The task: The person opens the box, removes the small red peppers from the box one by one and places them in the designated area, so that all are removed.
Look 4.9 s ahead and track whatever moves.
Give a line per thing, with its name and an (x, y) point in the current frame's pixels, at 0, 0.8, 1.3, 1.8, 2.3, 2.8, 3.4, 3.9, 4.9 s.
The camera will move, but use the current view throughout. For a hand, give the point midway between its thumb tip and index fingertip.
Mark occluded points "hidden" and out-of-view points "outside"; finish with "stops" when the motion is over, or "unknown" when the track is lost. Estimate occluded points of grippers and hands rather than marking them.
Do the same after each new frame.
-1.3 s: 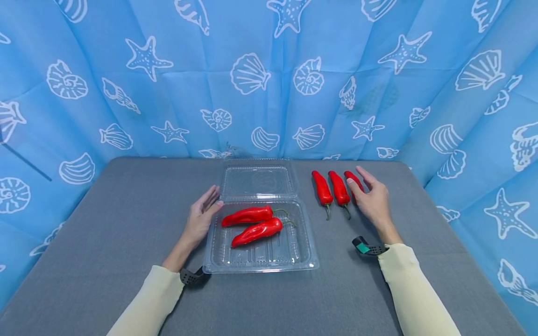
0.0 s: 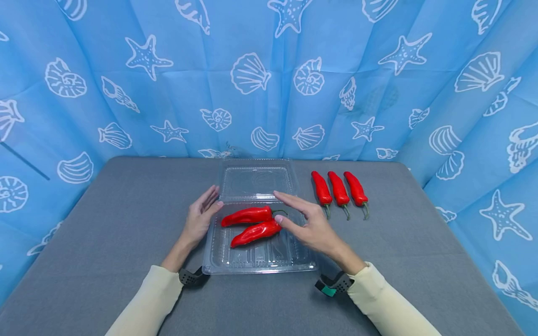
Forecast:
red chili pepper: (258, 232) (255, 235) (258, 248) (256, 252) (259, 256) (262, 257) (266, 231) (282, 208) (352, 168)
right hand: (281, 207) (267, 237) (268, 248) (265, 254) (263, 258) (264, 260) (268, 233) (286, 208) (357, 165)

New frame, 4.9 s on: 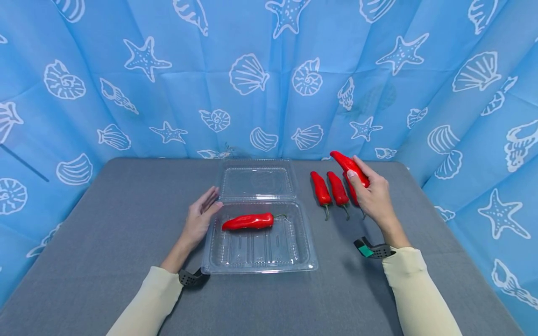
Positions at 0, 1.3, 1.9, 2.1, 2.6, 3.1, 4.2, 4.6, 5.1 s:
red chili pepper: (351, 168) (374, 186) stops
right hand: (356, 165) (381, 183) (378, 183) (379, 183) (380, 176) (367, 169) (279, 209) (260, 232) (259, 236)

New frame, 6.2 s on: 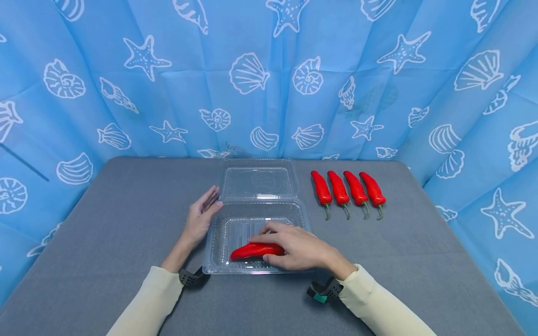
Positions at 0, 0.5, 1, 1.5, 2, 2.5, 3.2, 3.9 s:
red chili pepper: (258, 250) (257, 240) (265, 218) (295, 189) (332, 168) (379, 165) (392, 185) (390, 186)
right hand: (262, 251) (261, 242) (270, 221) (301, 191) (340, 168) (384, 163) (398, 183) (396, 183)

